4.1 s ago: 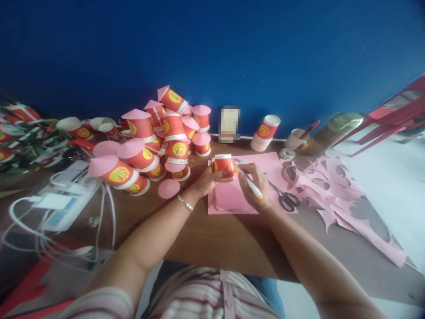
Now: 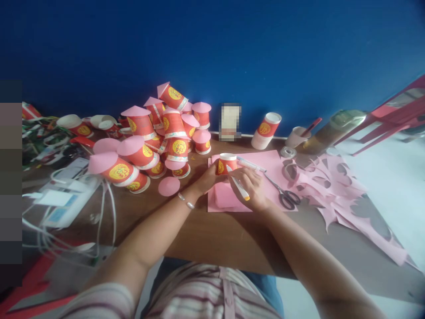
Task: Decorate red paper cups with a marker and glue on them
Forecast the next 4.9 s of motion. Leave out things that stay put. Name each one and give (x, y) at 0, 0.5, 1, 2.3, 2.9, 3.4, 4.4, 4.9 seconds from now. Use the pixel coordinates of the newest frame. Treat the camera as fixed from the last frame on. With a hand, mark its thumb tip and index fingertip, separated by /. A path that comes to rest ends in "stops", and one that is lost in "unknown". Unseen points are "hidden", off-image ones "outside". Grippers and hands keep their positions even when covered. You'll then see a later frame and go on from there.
white marker with orange end: (240, 188) (239, 188) (238, 189) (246, 184) (248, 184) (250, 183) (246, 185) (246, 187)
left hand: (233, 179)/(233, 164) (233, 178)/(232, 162) (231, 175)/(231, 163) (227, 172)/(227, 165) (226, 171)/(227, 165) (227, 172)/(228, 165) stops
right hand: (233, 179)/(228, 175) (232, 179)/(227, 177) (231, 180)/(226, 179) (237, 175)/(233, 175) (239, 173)/(235, 173) (239, 173)/(236, 172) (236, 175)/(234, 174) (237, 177)/(234, 178)

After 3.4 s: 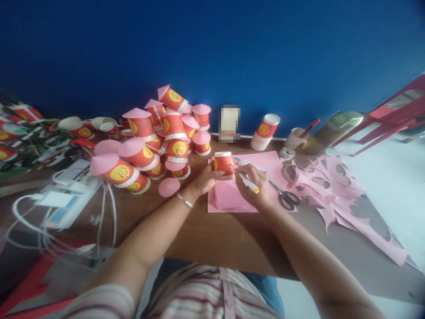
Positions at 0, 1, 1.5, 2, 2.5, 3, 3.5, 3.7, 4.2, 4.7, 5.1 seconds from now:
white marker with orange end: (250, 183) (246, 186) (246, 187) (244, 189) (241, 189) (248, 184) (249, 184) (251, 184) (247, 186) (245, 186) (252, 185)
right hand: (239, 173)/(236, 173) (236, 176)/(233, 175) (236, 177)/(233, 179) (233, 179)/(230, 179) (232, 179)/(227, 179) (239, 173)/(235, 174) (240, 173)/(236, 174) (240, 173)/(235, 171) (235, 177)/(231, 172) (235, 177)/(230, 173) (238, 175)/(233, 171)

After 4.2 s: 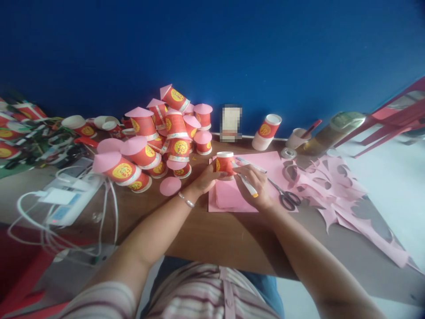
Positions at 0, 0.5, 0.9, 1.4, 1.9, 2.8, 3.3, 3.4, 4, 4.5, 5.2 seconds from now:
white marker with orange end: (248, 186) (246, 186) (253, 185) (243, 174) (244, 170) (242, 167) (241, 174) (242, 173) (241, 173) (247, 164) (255, 160)
left hand: (230, 174)/(230, 165) (231, 176)/(234, 165) (230, 174)/(231, 164) (227, 169)/(229, 159) (218, 157)/(228, 160) (216, 156)/(221, 157) (220, 159)/(224, 158) (219, 159)/(225, 159) (219, 158)/(225, 159) (221, 160)/(223, 157) (222, 161)/(224, 158)
right hand: (236, 177)/(232, 171) (236, 176)/(231, 172) (239, 174)/(234, 171) (239, 173)/(233, 166) (239, 172)/(235, 163) (236, 173)/(235, 160) (236, 173)/(233, 172) (238, 173)/(234, 171) (238, 173)/(234, 172) (237, 172)/(239, 157) (252, 162)/(249, 159)

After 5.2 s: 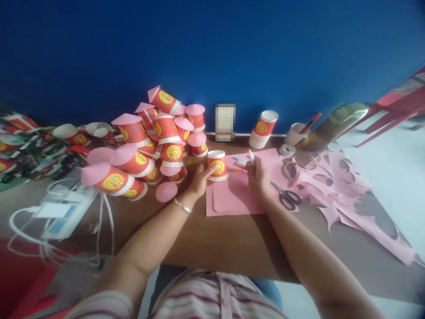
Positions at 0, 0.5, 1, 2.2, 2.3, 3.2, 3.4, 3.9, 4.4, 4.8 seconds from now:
red paper cup with yellow emblem: (217, 166) (225, 172) (223, 186) stops
white marker with orange end: (252, 160) (244, 168) (240, 172) (237, 171) (238, 169) (231, 136) (229, 132) (235, 140) (227, 162) (228, 164)
left hand: (217, 164)/(220, 160) (224, 175)/(227, 161) (217, 164)/(225, 162) (219, 163)/(220, 161) (221, 164)/(220, 161) (223, 166)/(219, 165) (223, 166)/(220, 165) (223, 165)/(220, 164) (216, 160)/(215, 159) (220, 162)/(219, 163)
right hand: (248, 163)/(245, 159) (243, 169)/(239, 163) (238, 171)/(235, 168) (233, 171)/(234, 166) (233, 170)/(233, 167) (236, 135)/(232, 133) (234, 134)/(230, 131) (237, 141)/(233, 135) (236, 166)/(233, 161) (239, 167)/(234, 162)

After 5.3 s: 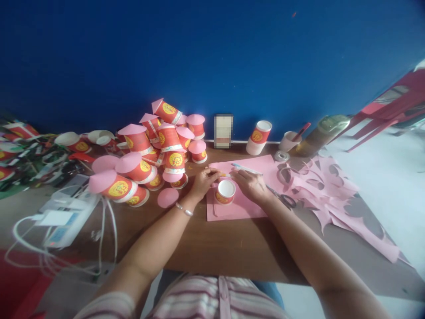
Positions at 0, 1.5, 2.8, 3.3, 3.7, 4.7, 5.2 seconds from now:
red paper cup with yellow emblem: (225, 191) (225, 191) (225, 191) (225, 191) (227, 193) (212, 174) (215, 175)
white marker with blue end: (247, 169) (246, 163) (248, 165) (243, 169) (243, 171) (232, 171) (231, 171)
left hand: (223, 173)/(221, 175) (223, 171)/(223, 169) (220, 170)/(220, 169) (216, 172)/(223, 170) (230, 205)/(234, 183) (209, 165)/(218, 169) (214, 169)/(221, 168)
right hand: (235, 176)/(230, 175) (236, 166)/(237, 165) (243, 165)/(242, 169) (239, 168)/(236, 168) (237, 172)/(235, 172) (224, 189)/(228, 168) (227, 187)/(223, 175)

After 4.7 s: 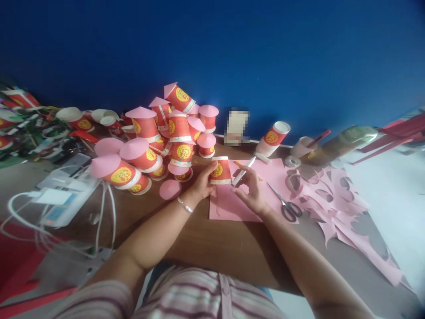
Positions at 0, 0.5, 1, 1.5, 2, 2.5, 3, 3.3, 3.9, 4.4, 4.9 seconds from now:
white marker with blue end: (244, 172) (242, 171) (241, 173) (250, 177) (264, 174) (252, 193) stops
left hand: (218, 162)/(226, 167) (225, 167)/(230, 166) (224, 165)/(228, 167) (219, 162)/(222, 163) (220, 160)/(227, 165) (223, 162)/(227, 165) (225, 163)/(229, 167) stops
right hand: (231, 188)/(238, 168) (233, 187)/(231, 174) (236, 186)/(231, 176) (245, 180)/(240, 173) (258, 167)/(252, 169) (238, 185)/(241, 185) stops

